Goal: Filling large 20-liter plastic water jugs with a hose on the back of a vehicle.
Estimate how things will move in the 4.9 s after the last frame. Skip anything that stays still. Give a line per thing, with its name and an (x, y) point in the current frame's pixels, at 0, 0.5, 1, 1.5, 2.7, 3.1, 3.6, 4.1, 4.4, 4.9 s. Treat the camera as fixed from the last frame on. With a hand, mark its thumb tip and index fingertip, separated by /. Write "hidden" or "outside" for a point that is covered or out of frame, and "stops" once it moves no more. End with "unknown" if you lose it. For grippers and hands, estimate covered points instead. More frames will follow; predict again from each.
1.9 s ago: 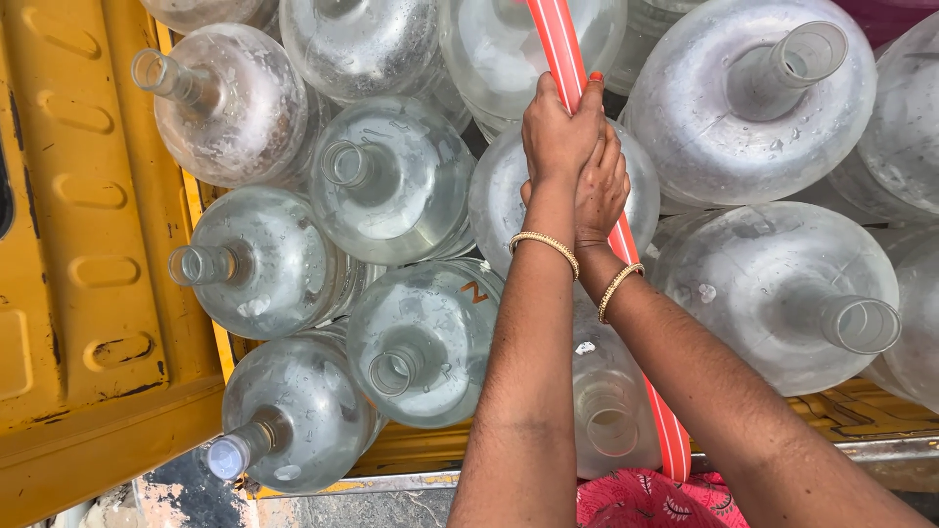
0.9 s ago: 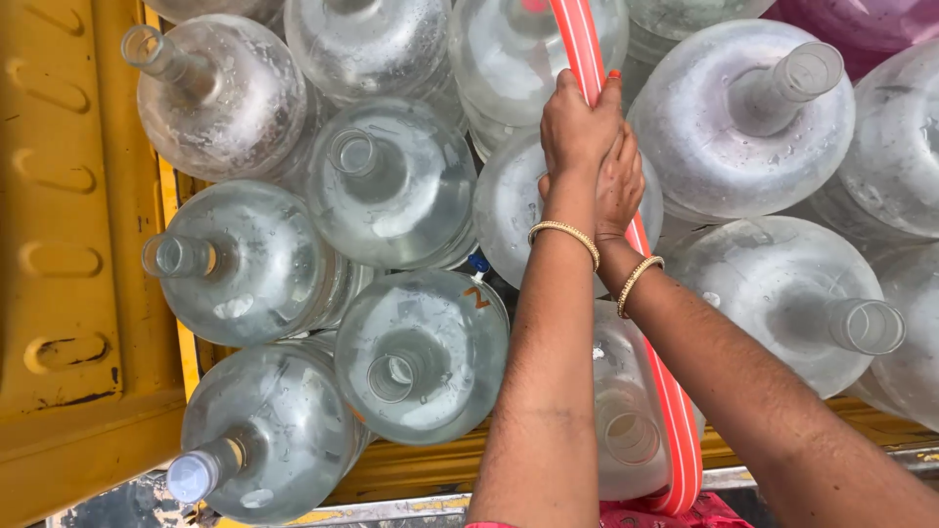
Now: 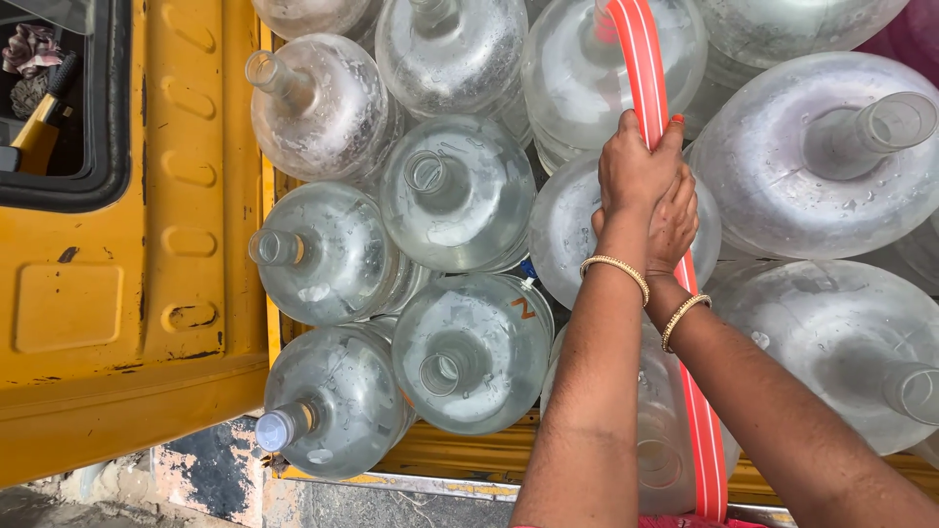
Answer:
red hose with white stripes: (685, 273) (685, 276) (684, 278) (683, 278) (687, 378) (687, 373) stops
left hand: (682, 118)/(650, 139) (678, 122)/(649, 141) (680, 121)/(650, 142) (679, 122)/(644, 141) (664, 141)/(640, 165) (664, 141)/(641, 164) (665, 140)/(642, 168) stops
right hand: (604, 204)/(664, 160) (607, 206)/(665, 165) (604, 206)/(666, 167) (602, 200)/(668, 157) (611, 210)/(677, 156) (599, 217)/(676, 158) (603, 214)/(675, 158) (600, 215)/(674, 160) (598, 215)/(674, 159) (591, 220)/(678, 158)

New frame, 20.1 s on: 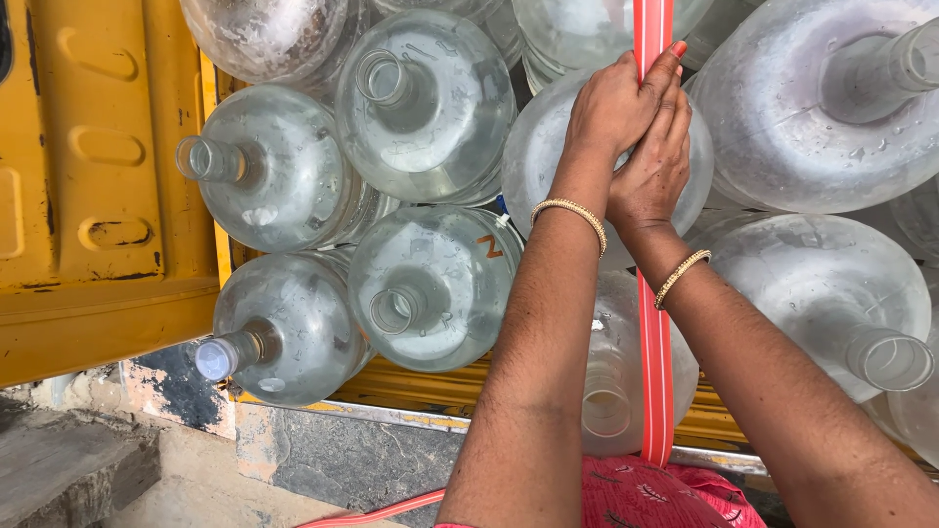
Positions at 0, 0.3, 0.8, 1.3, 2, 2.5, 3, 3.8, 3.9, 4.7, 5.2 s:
red hose with white stripes: (653, 314) (652, 315) (651, 312) (652, 311) (655, 313) (657, 311) (661, 293) (649, 279) (652, 274) (653, 294) (659, 306)
left hand: (676, 50)/(645, 89) (675, 52)/(642, 90) (671, 51)/(649, 81) (672, 53)/(643, 82) (677, 46)/(649, 79) (677, 49)/(646, 80) (689, 41)/(644, 80) (678, 21)/(652, 83) (677, 23)/(651, 86) (667, 47)/(646, 100) (661, 46)/(644, 92)
right hand: (579, 136)/(678, 73) (580, 136)/(677, 78) (581, 133)/(674, 77) (579, 136)/(676, 79) (580, 142)/(683, 70) (580, 145)/(683, 69) (619, 184)/(661, 143) (628, 151)/(637, 124) (625, 156)/(635, 128) (594, 170)/(692, 73) (598, 165)/(693, 64)

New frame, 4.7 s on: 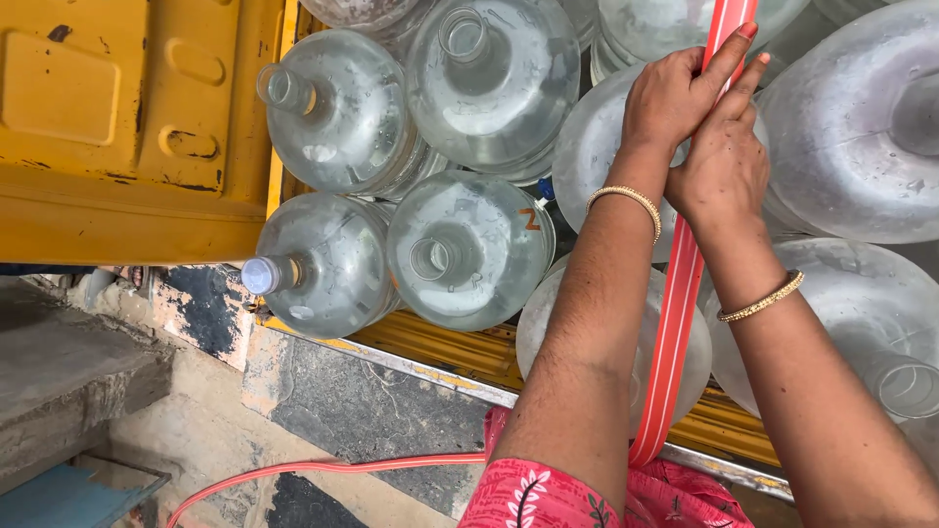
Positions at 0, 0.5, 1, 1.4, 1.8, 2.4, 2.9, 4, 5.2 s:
red hose with white stripes: (681, 286) (684, 299) (680, 285) (674, 284) (670, 281) (667, 280) (667, 281) (681, 249) (691, 227)
left hand: (753, 34)/(715, 90) (746, 32)/(715, 82) (726, 35)/(707, 83) (718, 32)/(701, 78) (715, 31)/(700, 75) (716, 28)/(701, 75) (716, 31)/(699, 74) (723, 22)/(702, 83) (728, 21)/(707, 81)
right hand: (648, 151)/(773, 64) (654, 147)/(777, 56) (654, 148)/(767, 50) (649, 146)/(754, 52) (648, 143)/(745, 58) (644, 138)/(748, 50) (640, 142)/(742, 56) outside outside

